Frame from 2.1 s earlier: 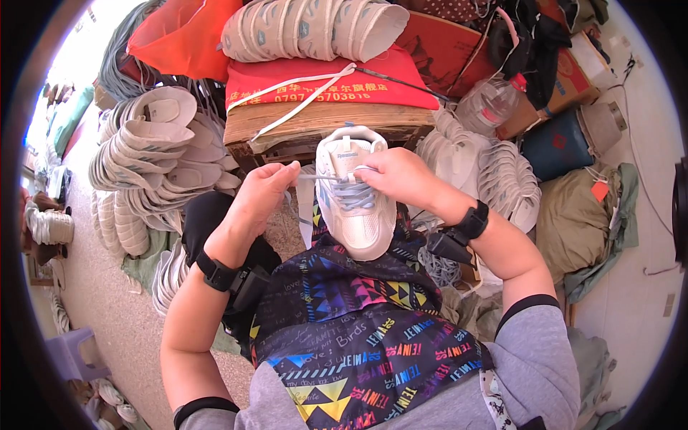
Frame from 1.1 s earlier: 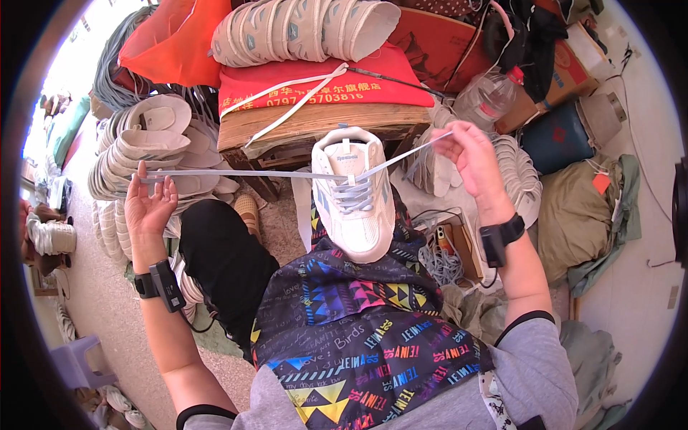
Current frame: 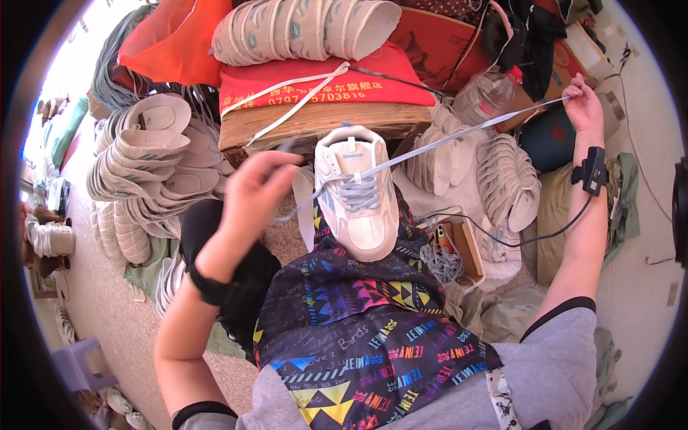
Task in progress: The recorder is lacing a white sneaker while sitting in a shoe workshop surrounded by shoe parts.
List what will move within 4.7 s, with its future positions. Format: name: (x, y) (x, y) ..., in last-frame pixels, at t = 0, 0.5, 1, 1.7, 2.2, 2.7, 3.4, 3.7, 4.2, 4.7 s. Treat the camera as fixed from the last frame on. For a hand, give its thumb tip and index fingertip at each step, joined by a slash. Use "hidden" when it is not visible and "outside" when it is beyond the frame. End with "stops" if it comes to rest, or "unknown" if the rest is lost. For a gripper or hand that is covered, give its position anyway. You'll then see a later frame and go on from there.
left hand: (292, 173)/(296, 164) (345, 189)/(335, 184) (340, 191)/(346, 184) (300, 173)/(305, 162) (319, 183)/(322, 178) (327, 192)/(327, 194) (341, 183)/(343, 190) (346, 181)/(339, 186) (343, 179)/(336, 190) (323, 181)/(311, 181)
right hand: (579, 79)/(575, 70) (568, 98)/(563, 90) (595, 94)/(593, 84) (400, 161)/(396, 161) (380, 176)/(382, 174) (376, 170)/(369, 162) (367, 155)/(372, 164) (354, 148)/(355, 151) (357, 176)/(350, 168) (350, 171)/(355, 169)

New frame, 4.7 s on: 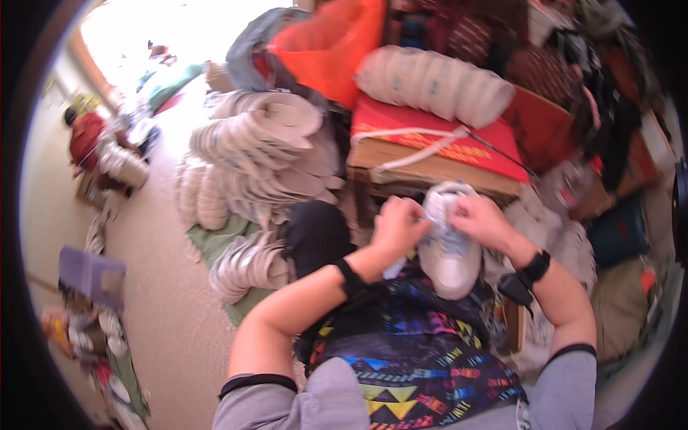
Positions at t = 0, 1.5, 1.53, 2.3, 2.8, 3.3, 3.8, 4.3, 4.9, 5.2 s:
light blue shoelace: (449, 236) (463, 230) (462, 231) (457, 231) (449, 235) stops
left hand: (427, 221)/(417, 218) (347, 145)/(358, 161) (340, 145)/(352, 158) (331, 145)/(341, 148) (428, 213)/(424, 213) (429, 213)/(427, 210) (422, 205)/(426, 216) (425, 219)/(421, 228) (429, 223)/(430, 233) (427, 220)/(430, 232)
right hand: (453, 219)/(456, 219) (590, 152)/(585, 144) (591, 155)/(586, 148) (562, 183)/(559, 178) (471, 229)/(467, 222) (472, 240)/(470, 230) (479, 223)/(473, 221) (470, 225)/(468, 214) (474, 222)/(475, 210) (463, 214)/(465, 212)

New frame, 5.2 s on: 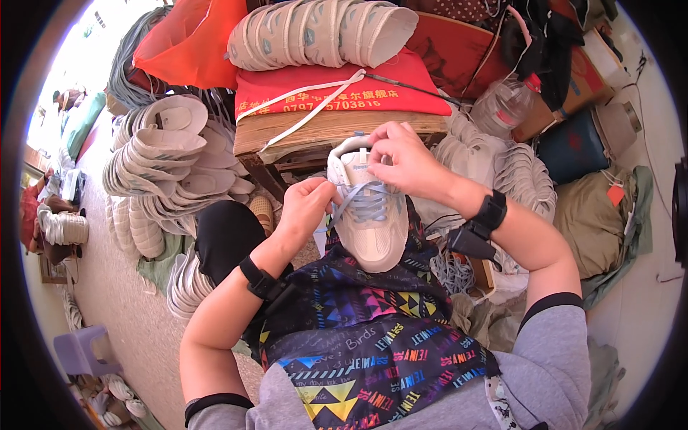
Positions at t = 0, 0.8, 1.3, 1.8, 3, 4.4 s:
light blue shoelace: (365, 200) (364, 205) (365, 206) (350, 214) (365, 192) (364, 194)
left hand: (333, 188)/(339, 201) (331, 186)/(336, 200) (335, 189)/(340, 201) (336, 163)/(338, 148) (226, 139)/(240, 138) (334, 178)/(332, 164)
right hand: (373, 171)/(375, 166) (358, 180)/(350, 177) (357, 182)/(349, 178) (341, 199)/(343, 202) (400, 146)/(395, 143) (387, 169)/(381, 158)

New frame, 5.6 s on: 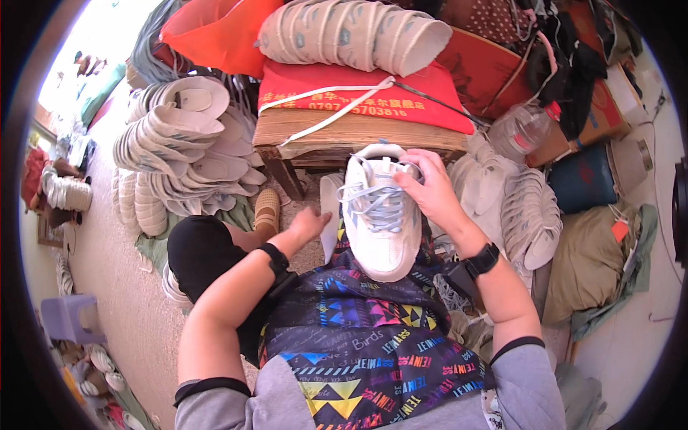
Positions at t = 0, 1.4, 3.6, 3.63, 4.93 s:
white sneaker upper: (382, 213) (388, 283) hidden hidden hidden
white sneaker upper: (329, 213) (385, 178) (375, 206) (374, 206) (389, 209)
left hand: (332, 215)/(317, 219) (334, 227)/(339, 205) (356, 172)/(343, 148) (356, 172)/(343, 148) (401, 213)/(408, 173)
right hand: (396, 177)/(404, 161) (418, 169)/(397, 160) (444, 258)/(443, 259) (444, 258)/(443, 259) (470, 222)/(465, 224)

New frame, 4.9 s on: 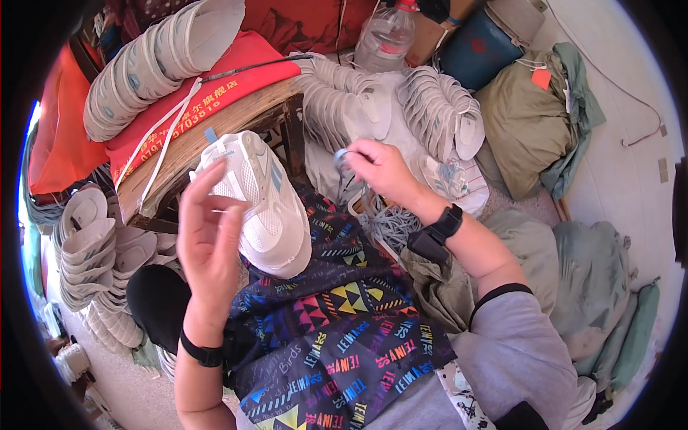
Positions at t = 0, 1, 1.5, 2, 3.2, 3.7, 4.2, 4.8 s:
light blue shoelace: (342, 167) (327, 205) (268, 234) (269, 205) (241, 211) (266, 207) (263, 207) (257, 207)
left hand: (235, 210)/(220, 167) (261, 250)/(270, 256) (262, 238)/(262, 238) (263, 232)/(242, 210) (107, 313)/(102, 303) (135, 409)/(134, 409) (92, 366)/(87, 359) (237, 224)/(239, 230)
right hand: (347, 159)/(347, 164) (412, 147)/(408, 139) (277, 229)/(272, 222) (266, 206)/(267, 199) (329, 187)/(331, 183) (438, 161)/(432, 154) (479, 195)/(486, 195) (285, 188)/(285, 187)

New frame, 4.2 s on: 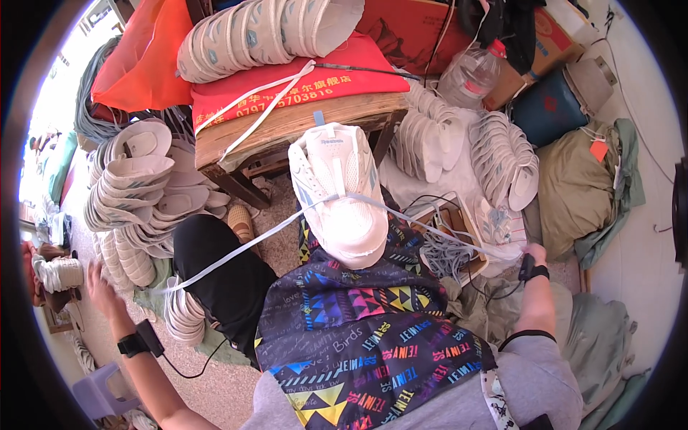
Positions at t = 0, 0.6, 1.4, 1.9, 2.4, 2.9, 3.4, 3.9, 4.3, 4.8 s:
light blue shoelace: (340, 196) (345, 193) (347, 194) (347, 195) (347, 192) (345, 193) (349, 192) (365, 186) stops
left hand: (94, 277)/(91, 269) (320, 202)/(319, 208) (325, 204)/(324, 179) (319, 214)/(323, 193) (317, 207)/(318, 194) (324, 202)/(317, 198) (341, 178)/(336, 176) (350, 198)/(356, 188) stops
right hand: (520, 249)/(526, 251) (378, 186)/(376, 184) (376, 200)/(373, 206) (373, 194)/(372, 205) (371, 187)/(367, 198) (368, 189)/(368, 201) (363, 193)/(372, 191) (379, 193)/(365, 175) (375, 200)/(366, 182) (371, 201)/(364, 184)

